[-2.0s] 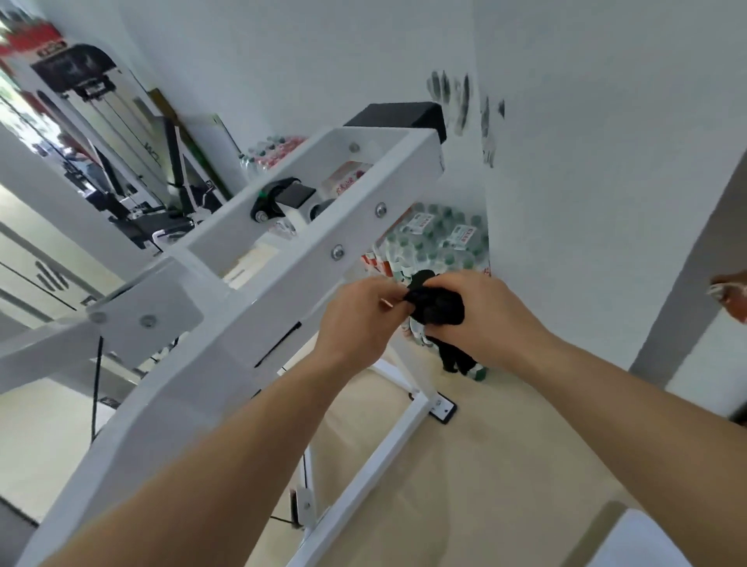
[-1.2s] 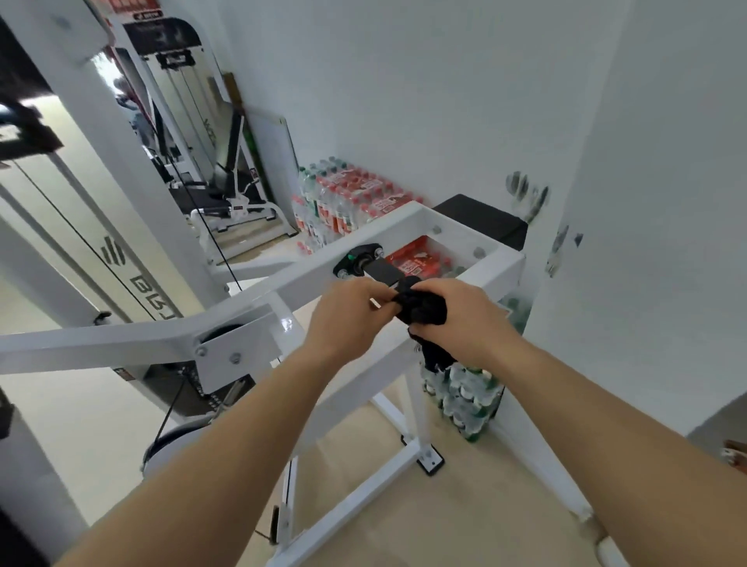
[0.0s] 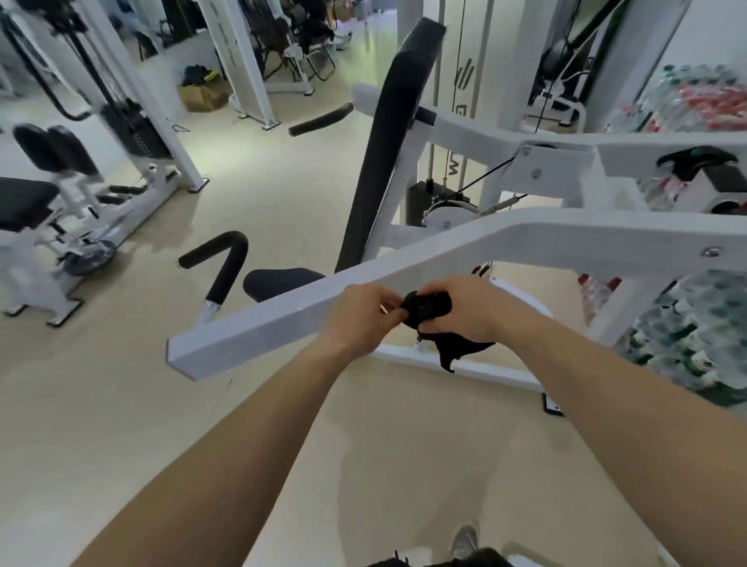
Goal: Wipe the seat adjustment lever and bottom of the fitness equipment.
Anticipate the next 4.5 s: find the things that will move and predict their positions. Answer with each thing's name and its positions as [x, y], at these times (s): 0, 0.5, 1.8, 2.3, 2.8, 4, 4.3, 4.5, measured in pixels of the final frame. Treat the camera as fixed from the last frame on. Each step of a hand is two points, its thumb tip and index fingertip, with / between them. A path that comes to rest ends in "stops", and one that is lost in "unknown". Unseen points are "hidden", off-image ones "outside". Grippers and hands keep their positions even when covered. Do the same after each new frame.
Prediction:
black rag: [428, 310] [226, 408] [52, 281] [124, 190] [214, 149] [283, 136] [296, 145] [293, 151]
left hand: [402, 312]/[408, 314] [196, 410]/[205, 407] [36, 284]/[41, 284] [114, 188]/[118, 190] [209, 144]/[212, 147] [292, 131]/[292, 134] [305, 143]/[305, 146] [303, 149]/[302, 151]
right hand: [419, 326]/[414, 301] [203, 429]/[208, 404] [51, 289]/[48, 281] [119, 196]/[121, 187] [207, 153]/[214, 146] [277, 131]/[289, 134] [291, 139]/[302, 143] [291, 144]/[298, 151]

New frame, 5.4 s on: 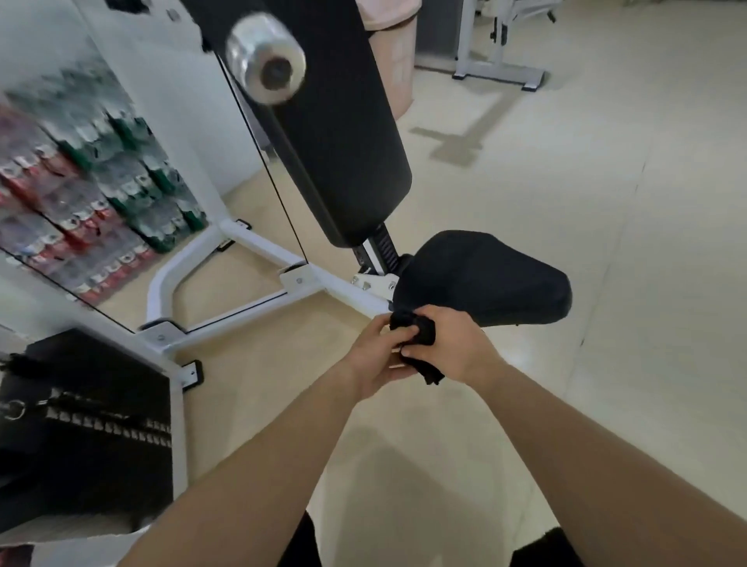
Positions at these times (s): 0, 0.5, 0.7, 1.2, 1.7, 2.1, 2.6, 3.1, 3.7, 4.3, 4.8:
black rag: [418, 334] [371, 333] [371, 289] [382, 292] [391, 295] [388, 278] [398, 307] [404, 310] [371, 300] [357, 290] [383, 307]
left hand: [415, 331]/[411, 322] [366, 325]/[357, 315] [367, 286]/[355, 277] [383, 292]/[377, 291] [390, 294]/[386, 288] [395, 289]/[396, 279] [390, 294]/[388, 295] [401, 295]/[390, 296] [362, 290]/[354, 287] [359, 289]/[353, 285] [370, 293]/[365, 286]
right hand: [401, 351]/[408, 326] [376, 364]/[383, 332] [386, 359]/[390, 338] [405, 357]/[404, 347] [416, 370]/[413, 366] [408, 367]/[404, 364] [408, 351]/[404, 347] [416, 362]/[413, 359] [401, 356]/[398, 352] [395, 344]/[391, 334] [392, 346]/[387, 339]

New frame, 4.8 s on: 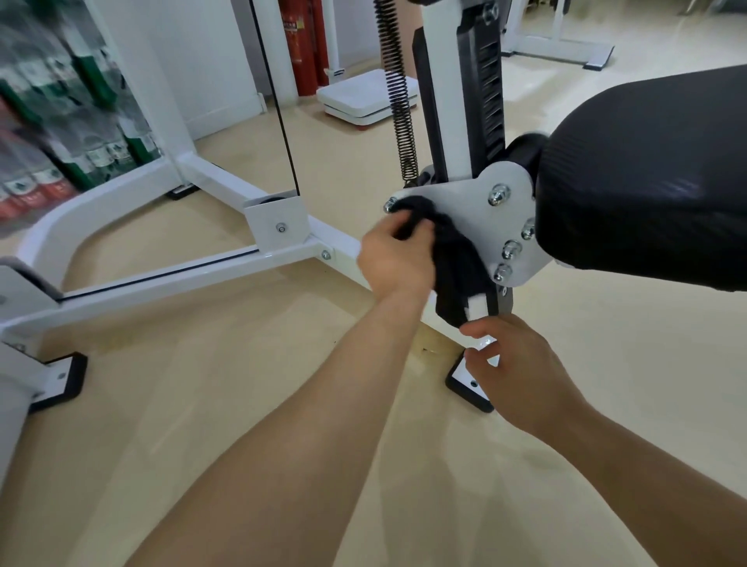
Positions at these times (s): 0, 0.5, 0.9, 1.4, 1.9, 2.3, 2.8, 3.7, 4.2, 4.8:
black rag: [452, 257] [485, 248] [471, 279] [486, 333] [504, 368] [485, 383] [447, 416] [356, 305] [385, 306] [375, 292]
left hand: [428, 219]/[415, 209] [481, 218]/[461, 207] [449, 251]/[432, 247] [476, 305]/[464, 302] [489, 339]/[478, 337] [473, 352]/[461, 342] [436, 390]/[436, 379] [341, 302]/[331, 288] [408, 323]/[411, 317] [395, 299]/[379, 289]
right hand: [471, 348]/[460, 332] [502, 349]/[492, 332] [528, 388]/[517, 375] [540, 413]/[528, 402] [583, 431]/[569, 422] [584, 422]/[569, 410] [474, 443]/[464, 401] [370, 335]/[363, 311] [410, 320]/[396, 301] [440, 332]/[427, 313]

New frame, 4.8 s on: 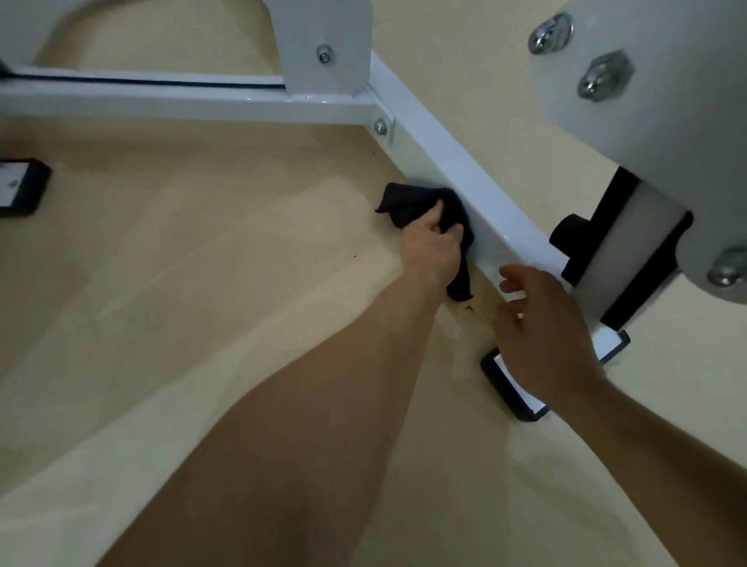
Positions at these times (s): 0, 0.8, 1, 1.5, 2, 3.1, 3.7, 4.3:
black rag: [432, 208] [387, 564] outside hidden hidden hidden hidden hidden
left hand: [458, 228]/[440, 205] [359, 537]/[410, 534] outside unknown
right hand: [509, 303]/[500, 268] outside/[401, 463] outside unknown

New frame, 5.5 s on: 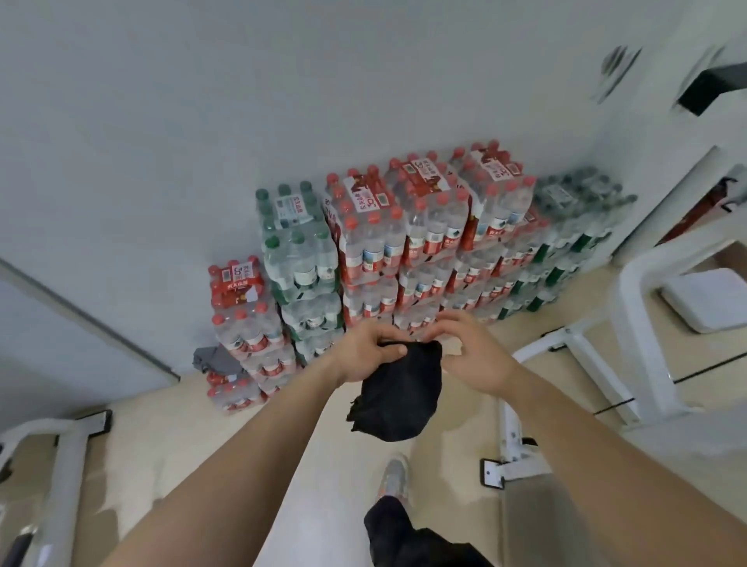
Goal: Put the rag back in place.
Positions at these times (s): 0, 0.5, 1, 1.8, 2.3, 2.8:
black rag: [399, 392] [425, 217] [433, 91] [435, 168] [433, 179] [426, 171]
left hand: [404, 348]/[414, 347] [397, 207]/[406, 205] [411, 65]/[410, 70] [417, 151]/[413, 153] [415, 164]/[415, 164] [416, 165]/[416, 152]
right hand: [444, 362]/[422, 347] [447, 199]/[446, 190] [462, 59]/[460, 63] [460, 153]/[459, 157] [450, 167]/[446, 165] [435, 161]/[432, 149]

